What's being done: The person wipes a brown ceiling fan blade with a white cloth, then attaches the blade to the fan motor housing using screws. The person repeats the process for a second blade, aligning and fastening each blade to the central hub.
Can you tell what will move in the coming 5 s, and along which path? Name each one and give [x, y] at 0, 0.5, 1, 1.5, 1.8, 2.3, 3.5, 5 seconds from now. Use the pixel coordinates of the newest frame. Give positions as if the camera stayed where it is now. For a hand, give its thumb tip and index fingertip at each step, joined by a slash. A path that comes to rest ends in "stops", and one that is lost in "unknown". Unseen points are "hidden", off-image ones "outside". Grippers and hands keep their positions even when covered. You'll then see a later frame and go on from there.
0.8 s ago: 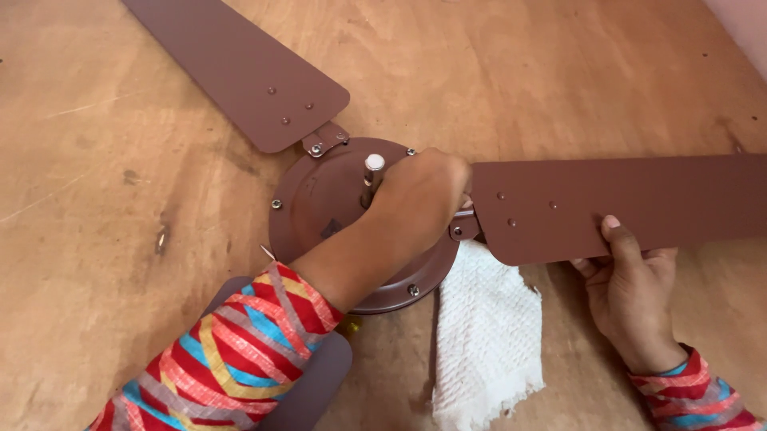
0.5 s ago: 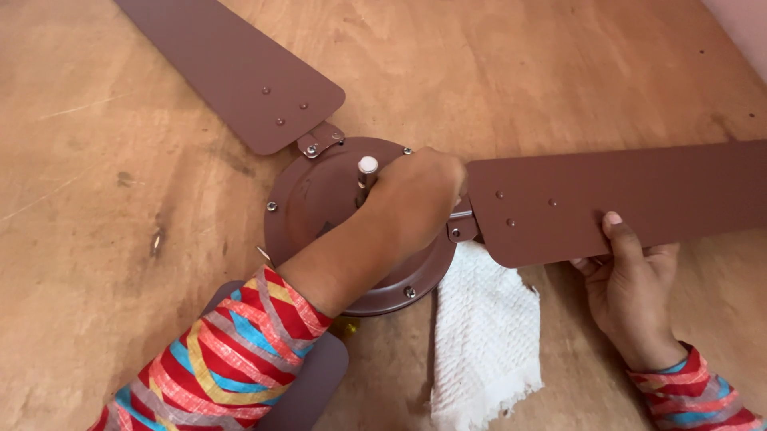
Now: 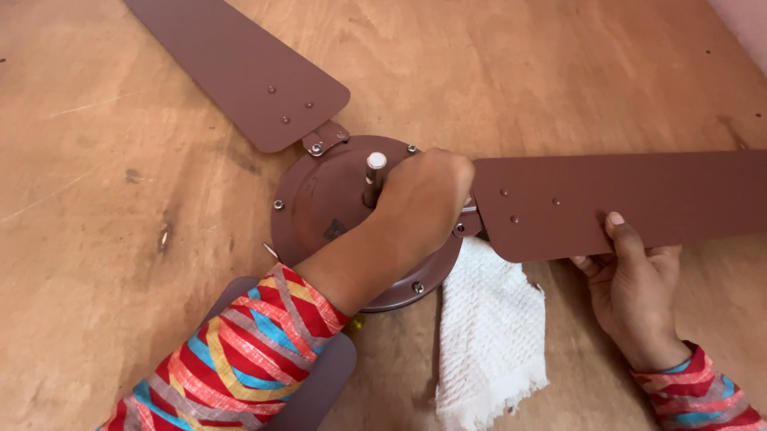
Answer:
left hand: [448, 187]/[449, 193] [468, 186]/[457, 186] [476, 203]/[459, 191] [462, 192]/[449, 195] [464, 190]/[455, 189] [455, 190]/[450, 195] [496, 181]/[463, 179] [461, 195]/[448, 206]

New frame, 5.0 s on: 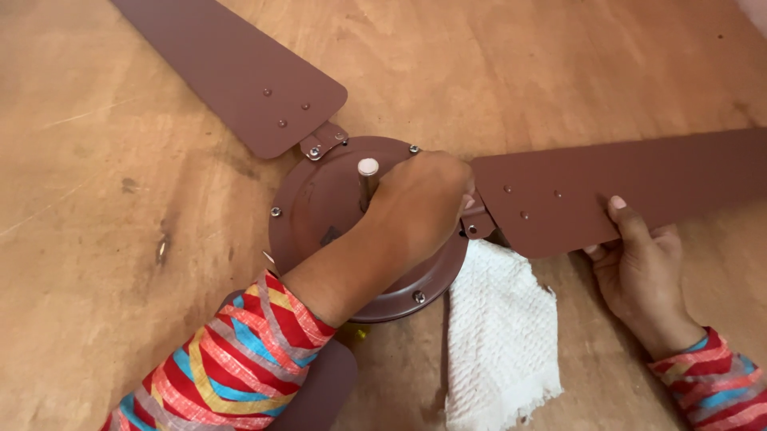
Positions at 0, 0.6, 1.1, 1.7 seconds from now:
brown ceiling fan blade: [620, 189] [611, 206] [602, 215] [613, 230]
left hand: [460, 196]/[447, 207] [469, 199]/[449, 203] [465, 197]/[446, 206] [469, 191]/[453, 192]
right hand: [620, 200]/[612, 190] [637, 226]/[634, 225] [652, 242]/[636, 222] [634, 263]/[636, 264]

